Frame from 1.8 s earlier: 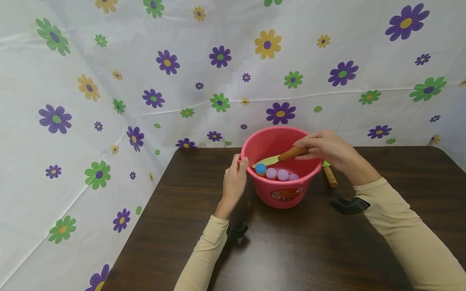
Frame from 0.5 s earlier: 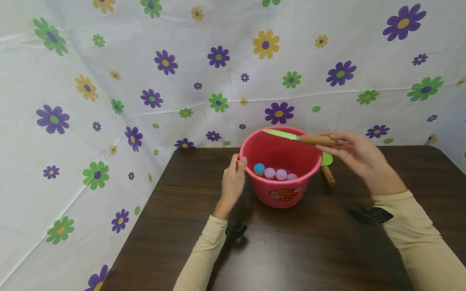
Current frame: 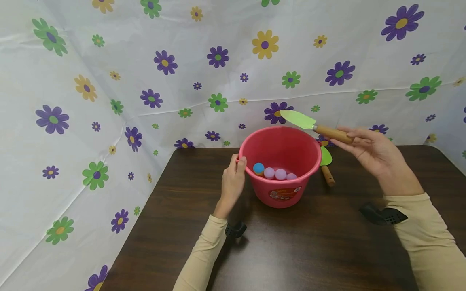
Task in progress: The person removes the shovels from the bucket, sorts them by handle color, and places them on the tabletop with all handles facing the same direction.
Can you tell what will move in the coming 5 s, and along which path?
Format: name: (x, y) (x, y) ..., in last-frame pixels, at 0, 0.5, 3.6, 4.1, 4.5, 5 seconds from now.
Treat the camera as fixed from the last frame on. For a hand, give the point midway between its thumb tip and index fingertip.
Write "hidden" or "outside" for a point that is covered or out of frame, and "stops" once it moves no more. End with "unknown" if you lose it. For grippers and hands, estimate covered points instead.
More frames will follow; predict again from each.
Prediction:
pale green shovel with wooden handle: (316, 128) (332, 128) (359, 159) (358, 162) stops
right hand: (352, 127) (371, 130) (380, 163) (378, 165) (375, 167) (374, 169)

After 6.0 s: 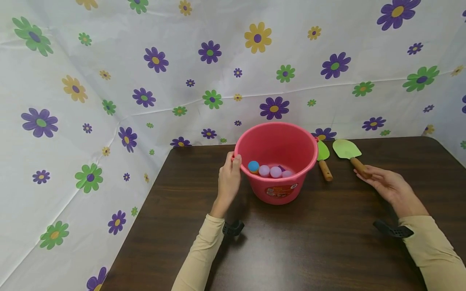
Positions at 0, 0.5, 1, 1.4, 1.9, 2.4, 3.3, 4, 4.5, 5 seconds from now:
right hand: (370, 167) (364, 168) (362, 171) (366, 171) (364, 171) (365, 171) (368, 167) (381, 159) (385, 151) (378, 133)

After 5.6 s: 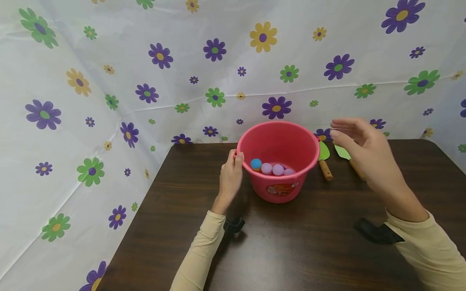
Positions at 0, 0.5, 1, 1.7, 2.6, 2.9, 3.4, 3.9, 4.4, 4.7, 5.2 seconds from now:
green shovel with blue-tipped yellow handle: (256, 166) (256, 166) (256, 166) (256, 166) (254, 168) (253, 166) (252, 164) (252, 165) (253, 166) (257, 165) (264, 160)
right hand: (336, 127) (288, 132) (270, 141) (256, 150) (249, 162) (248, 162) (249, 161) (245, 161) (246, 161) (250, 157) (262, 151)

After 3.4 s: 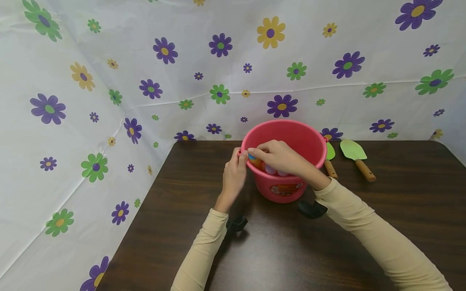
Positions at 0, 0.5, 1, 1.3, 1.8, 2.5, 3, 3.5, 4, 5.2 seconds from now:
green shovel with blue-tipped yellow handle: (257, 163) (257, 164) (258, 166) (261, 164) (269, 159) (280, 159) (285, 155) (287, 153) (290, 152) (292, 149)
right hand: (254, 160) (250, 160) (250, 160) (256, 156) (267, 150) (288, 150) (298, 147) (305, 145) (308, 144) (318, 142)

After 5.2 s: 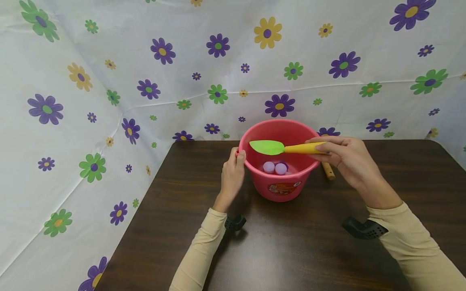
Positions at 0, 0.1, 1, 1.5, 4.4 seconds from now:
green shovel with blue-tipped yellow handle: (289, 149) (289, 149) (315, 138) (334, 130) hidden
right hand: (314, 141) (316, 140) (351, 130) (376, 125) unknown

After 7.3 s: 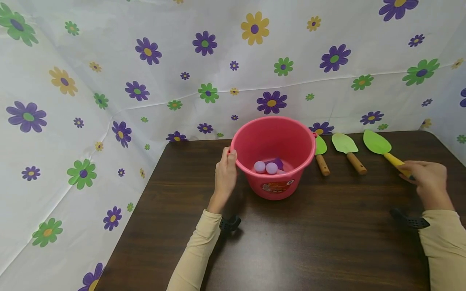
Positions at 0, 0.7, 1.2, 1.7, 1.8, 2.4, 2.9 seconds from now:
right hand: (401, 165) (410, 165) (415, 161) (426, 146) (426, 144) (425, 127) (390, 118)

